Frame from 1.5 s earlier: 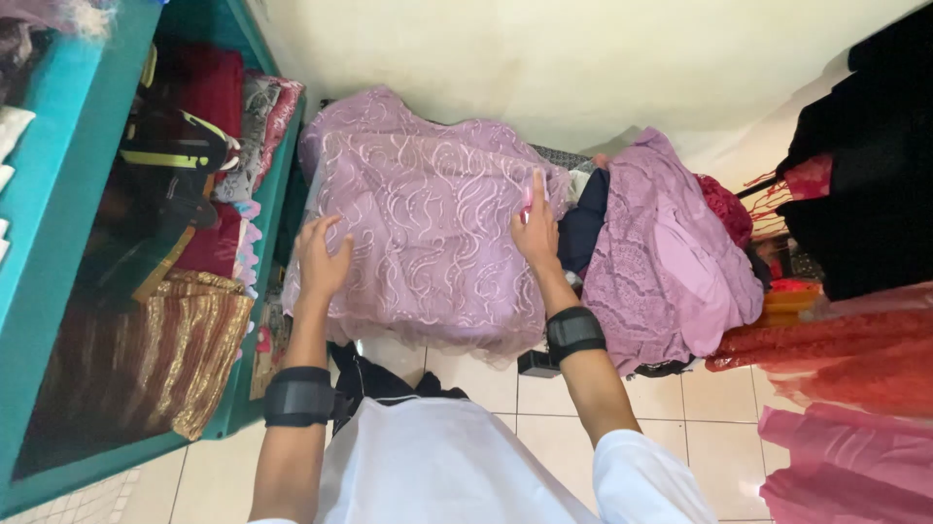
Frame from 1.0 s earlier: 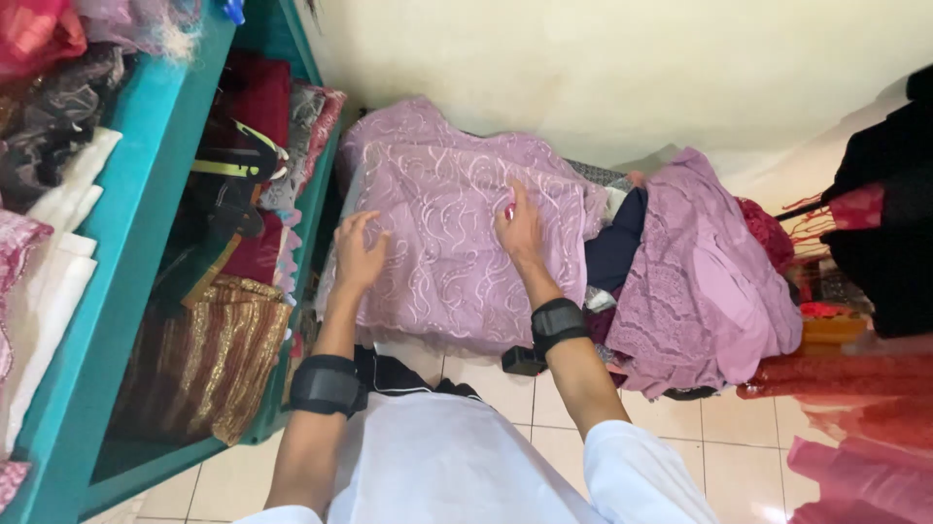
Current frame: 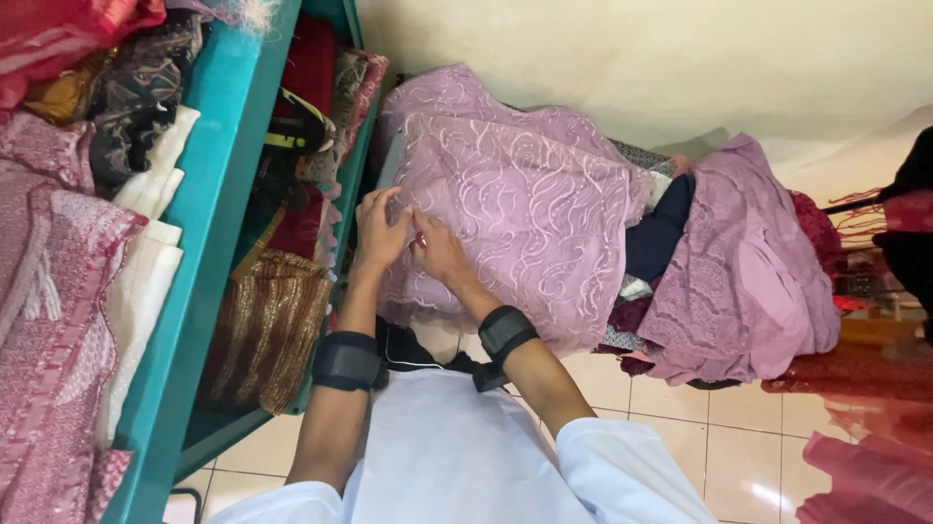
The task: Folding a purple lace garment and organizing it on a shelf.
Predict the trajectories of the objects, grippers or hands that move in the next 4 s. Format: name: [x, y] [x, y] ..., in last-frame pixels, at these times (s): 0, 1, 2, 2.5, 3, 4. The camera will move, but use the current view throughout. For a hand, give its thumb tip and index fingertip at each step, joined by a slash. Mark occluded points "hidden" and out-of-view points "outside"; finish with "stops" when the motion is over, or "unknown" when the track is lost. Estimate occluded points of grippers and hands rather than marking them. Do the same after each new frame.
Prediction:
small pink spray bottle: [420, 236] [528, 244] [582, 256] [573, 222] [539, 191] [464, 220]
left hand: [409, 212]/[398, 189] [450, 232]/[440, 212] [453, 239]/[445, 216] [449, 217]/[440, 195] [467, 193]/[458, 171] [429, 220]/[418, 197]
right hand: [419, 243]/[418, 203] [521, 245]/[530, 211] [569, 267]/[589, 229] [563, 230]/[586, 195] [532, 194]/[542, 158] [456, 228]/[470, 181]

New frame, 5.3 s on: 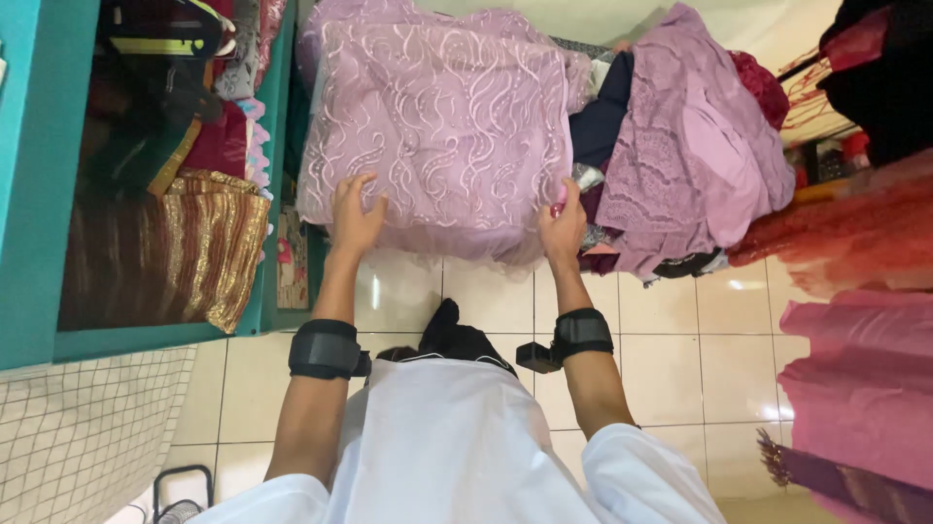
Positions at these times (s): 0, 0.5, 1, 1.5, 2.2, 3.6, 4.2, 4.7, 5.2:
small pink spray bottle: [558, 201] [585, 180] [550, 253] [454, 266] [520, 187] [600, 17] [580, 37] stops
left hand: [385, 197]/[373, 173] [382, 248]/[372, 224] [374, 272]/[363, 249] [341, 305]/[328, 282] [371, 222]/[360, 196] [407, 42]/[394, 17] [384, 47]/[369, 23] [341, 75]/[331, 71] [323, 161]/[316, 152]
right hand: [549, 203]/[571, 173] [573, 188]/[599, 154] [539, 264]/[557, 239] [437, 293]/[462, 248] [505, 193]/[539, 152] [590, 16]/outside [533, 22]/outside [548, 92]/[553, 83] [533, 169]/[537, 162]

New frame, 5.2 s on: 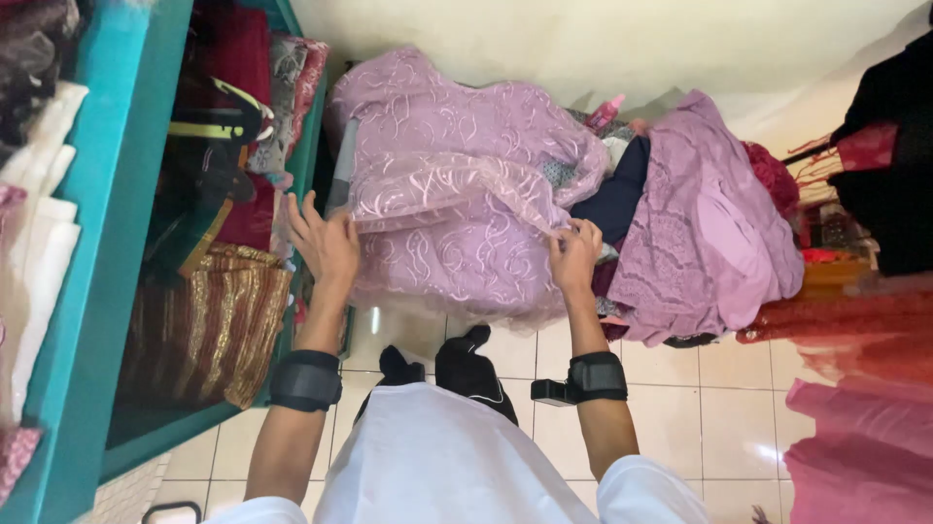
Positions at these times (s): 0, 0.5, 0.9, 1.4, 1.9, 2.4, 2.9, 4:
purple embroidered lace garment: [452, 186] [440, 197] [437, 206] [427, 211] [426, 208] [443, 204] [460, 192] [474, 206]
left hand: [353, 225]/[348, 217] [337, 294]/[332, 290] [318, 333]/[311, 325] [311, 339]/[306, 333] [339, 313]/[333, 304] [373, 236]/[363, 216] [414, 149]/[404, 128] [451, 84]/[456, 74]
right hand: [554, 239]/[557, 233] [543, 302]/[547, 297] [557, 339]/[559, 332] [531, 359]/[536, 346] [517, 325]/[520, 310] [518, 242]/[525, 228] [528, 148]/[534, 136] [545, 98]/[544, 88]

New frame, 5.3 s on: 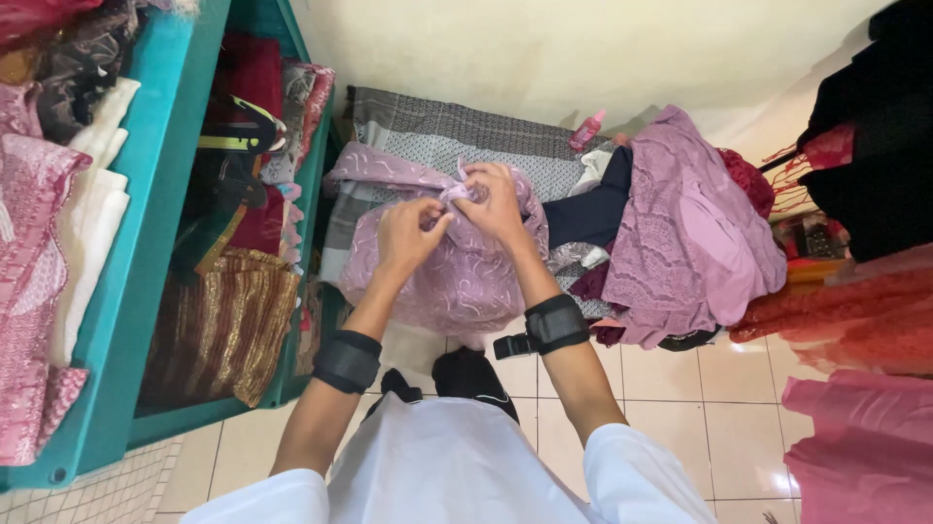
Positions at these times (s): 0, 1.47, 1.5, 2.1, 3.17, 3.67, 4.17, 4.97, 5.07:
purple embroidered lace garment: [455, 250] [431, 234] [426, 236] [408, 275] [412, 446] [436, 389] [447, 255] [464, 213] [461, 216]
left hand: [449, 216]/[439, 209] [387, 184]/[386, 183] [377, 184]/[376, 183] [306, 199]/[312, 196] [340, 390]/[328, 384] unknown
right hand: [457, 200]/[466, 188] [462, 141]/[459, 140] [469, 133]/[467, 131] [530, 177]/[530, 177] [542, 379]/[549, 378] [607, 285]/[624, 293] [597, 103]/[613, 111] [524, 125]/[533, 124] [518, 134]/[525, 128]

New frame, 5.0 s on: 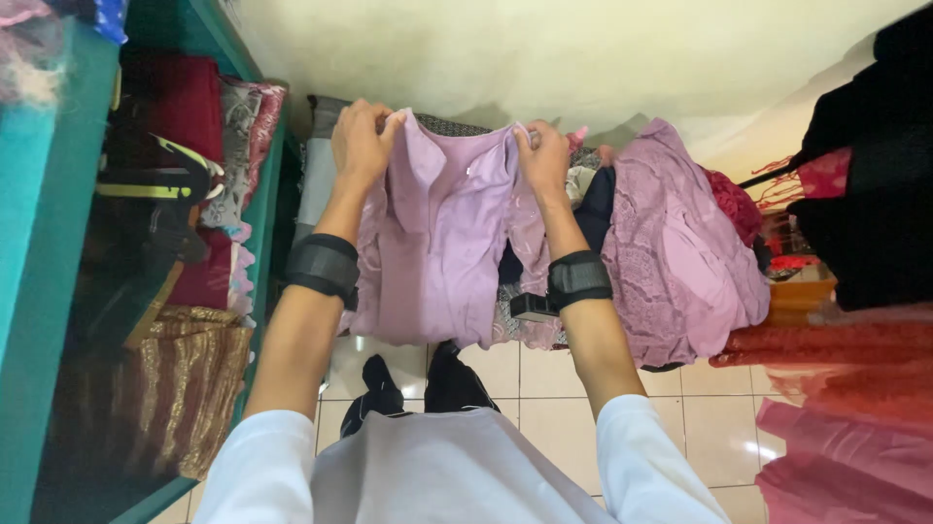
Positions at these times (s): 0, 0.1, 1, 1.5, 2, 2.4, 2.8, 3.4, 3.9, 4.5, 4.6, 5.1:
thin wire hanger: hidden hidden hidden hidden hidden [179, 194] [187, 185] [230, 169] [327, 157] [472, 163] [488, 157] [495, 145]
left hand: [401, 118]/[389, 121] [403, 122]/[390, 124] [368, 208]/[349, 183] [300, 240]/[276, 220] [227, 260]/[201, 244] [199, 259]/[169, 247] [200, 241]/[168, 227] [233, 222]/[180, 207] [269, 205]/[223, 188] [362, 159]/[365, 152] [378, 158]/[385, 155] [400, 144]/[407, 142]
right hand: [514, 132]/[524, 131] [507, 140]/[514, 133] [446, 203]/[450, 185] [369, 218]/[371, 198] [254, 216]/[259, 201] [186, 176]/[191, 173] [207, 166]/[200, 163] [308, 165]/[298, 165] [443, 167]/[431, 170] [595, 185]/[584, 183] [603, 179]/[593, 176] [550, 165]/[554, 155]

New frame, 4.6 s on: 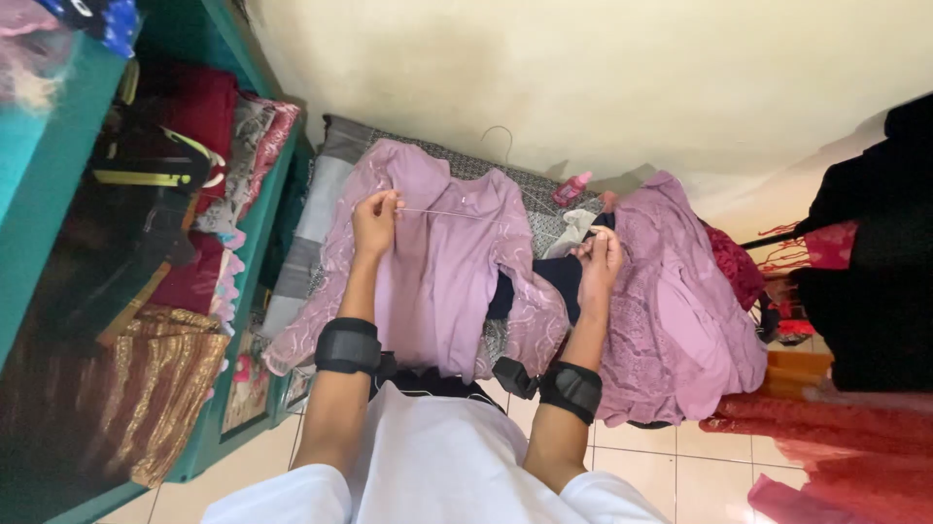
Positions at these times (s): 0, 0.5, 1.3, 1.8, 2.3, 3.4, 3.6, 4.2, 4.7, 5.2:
purple embroidered lace garment: [434, 265] [434, 265] [434, 265] [445, 249] [443, 254] [438, 261] [436, 262] stops
thin wire hanger: [493, 201] [502, 189] [576, 178] [554, 174] [465, 171] [452, 162] [449, 162] [449, 168] [456, 168] hidden
left hand: [390, 192]/[397, 190] [413, 181]/[419, 179] [445, 156]/[447, 130] [423, 143]/[422, 136] [426, 153]/[431, 143] [423, 157]/[419, 144] [431, 168]/[426, 166] [427, 165]/[428, 156] [417, 161]/[414, 157] [401, 162]/[397, 157]
right hand: [599, 232]/[590, 228] [551, 213]/[556, 204] [579, 164]/[580, 156] [559, 158]/[561, 148] [470, 149]/[468, 142] [455, 154]/[450, 147] [452, 155]/[449, 147] [454, 160]/[450, 155] [518, 167]/[518, 162] [502, 192]/[506, 195]

